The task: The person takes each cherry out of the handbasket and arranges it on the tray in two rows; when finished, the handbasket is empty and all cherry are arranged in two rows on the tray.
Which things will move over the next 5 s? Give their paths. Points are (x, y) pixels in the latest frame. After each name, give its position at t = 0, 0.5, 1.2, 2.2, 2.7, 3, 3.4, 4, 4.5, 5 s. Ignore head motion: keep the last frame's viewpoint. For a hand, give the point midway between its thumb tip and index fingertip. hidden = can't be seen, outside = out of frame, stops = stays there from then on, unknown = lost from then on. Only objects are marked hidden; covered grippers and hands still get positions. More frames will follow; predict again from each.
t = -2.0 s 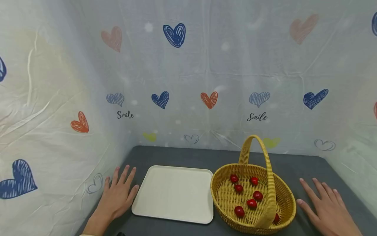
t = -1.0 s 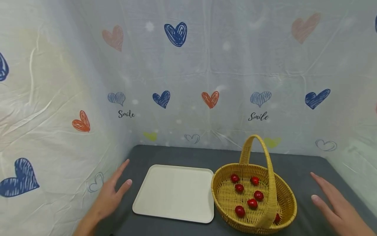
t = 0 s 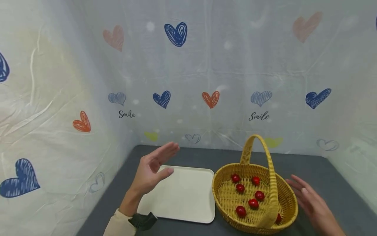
red cherry: (241, 211) (241, 211) (241, 211) (242, 212) (243, 212) (244, 211) (245, 199) (200, 157) (175, 147) (185, 148)
left hand: (172, 157) (213, 161) (243, 196) (244, 211) (245, 214) (246, 212) (245, 199) (200, 159) (173, 148) (184, 149)
right hand: (295, 181) (289, 183) stops

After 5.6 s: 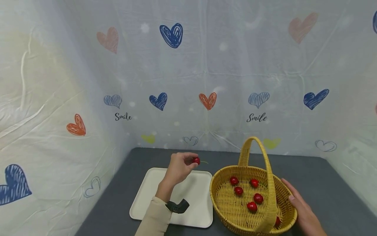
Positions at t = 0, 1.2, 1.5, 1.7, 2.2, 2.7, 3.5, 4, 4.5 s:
red cherry: (197, 161) (206, 175) stops
red cherry: (252, 207) (252, 207) (252, 207) (252, 207) (252, 207) (252, 207) (252, 207) (252, 218) (251, 216)
left hand: (197, 162) (206, 175) (202, 170) (205, 166) (223, 174) (249, 197) (260, 215) (253, 217) (254, 222)

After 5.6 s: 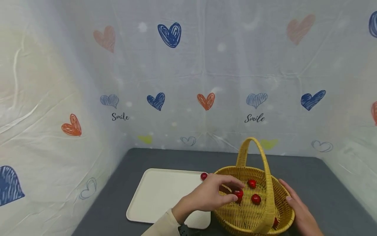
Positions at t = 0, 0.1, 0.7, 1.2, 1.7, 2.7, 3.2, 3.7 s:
red cherry: (239, 193) (230, 190) (180, 178) (180, 175) (186, 176) stops
left hand: (240, 194) (231, 191) (180, 179) (180, 177) (187, 177) (183, 173) (205, 181) (244, 196)

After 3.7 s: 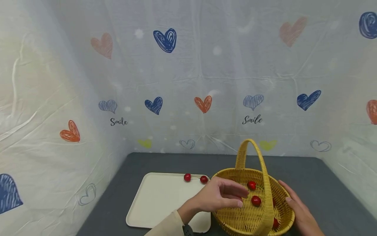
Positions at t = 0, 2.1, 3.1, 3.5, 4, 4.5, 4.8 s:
red cherry: (276, 224) hidden (250, 200) (231, 194) (194, 183) (170, 178) (168, 178)
left hand: (243, 197) (272, 222) (256, 205) (234, 196) (195, 183) (171, 179) (169, 179)

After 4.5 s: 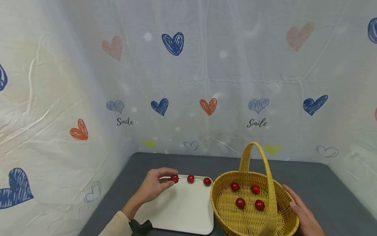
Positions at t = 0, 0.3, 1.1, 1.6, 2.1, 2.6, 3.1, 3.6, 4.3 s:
left hand: (175, 180) (172, 180) (173, 179) (171, 178) (189, 179) (225, 189) (246, 203) (243, 208) (243, 215)

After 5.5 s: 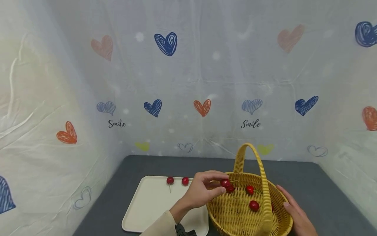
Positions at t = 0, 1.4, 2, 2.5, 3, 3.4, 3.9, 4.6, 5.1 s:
red cherry: (225, 183) (146, 179) (155, 179) stops
left hand: (225, 184) (146, 180) (155, 180) (153, 179) (155, 174) (175, 176) (214, 185) (259, 198) (258, 216)

